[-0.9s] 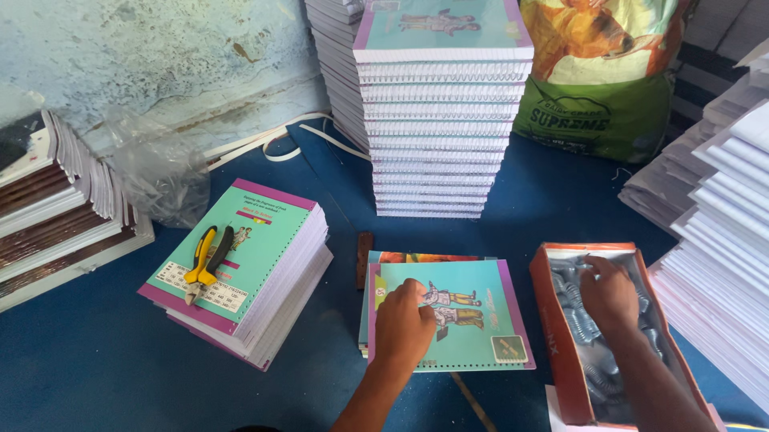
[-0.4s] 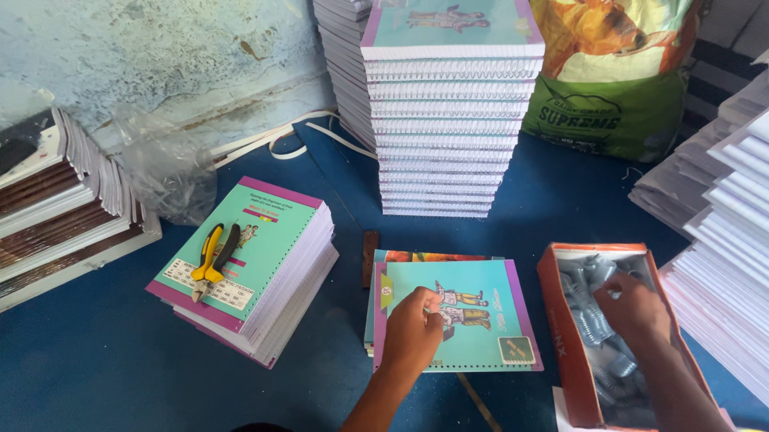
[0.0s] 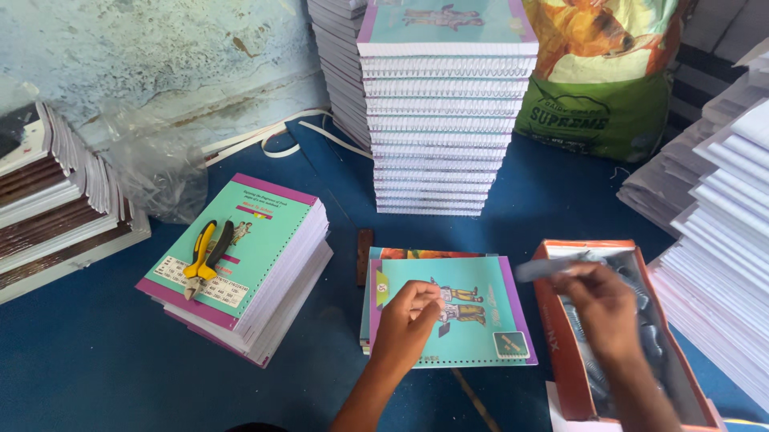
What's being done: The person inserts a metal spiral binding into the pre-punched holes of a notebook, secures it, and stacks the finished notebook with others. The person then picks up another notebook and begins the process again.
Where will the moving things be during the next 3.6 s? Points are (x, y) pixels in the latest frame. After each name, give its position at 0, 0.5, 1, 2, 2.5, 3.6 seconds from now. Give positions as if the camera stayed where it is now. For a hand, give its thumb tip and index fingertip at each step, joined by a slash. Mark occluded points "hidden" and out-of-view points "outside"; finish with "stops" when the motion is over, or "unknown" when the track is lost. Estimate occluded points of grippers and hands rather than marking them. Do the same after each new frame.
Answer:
silver metal spiral binding coil: (549, 268) (432, 326) (425, 331) (426, 322) (434, 302) (445, 325)
left hand: (442, 302)/(440, 293) (442, 335)/(443, 315) (436, 341)/(431, 326) (396, 314)/(399, 330) (361, 303)/(363, 315) (439, 347)/(439, 340)
right hand: (563, 281)/(560, 277) (454, 339)/(453, 334) (463, 336)/(456, 335) (501, 309)/(506, 323) (574, 287)/(578, 297) (476, 325)/(468, 325)

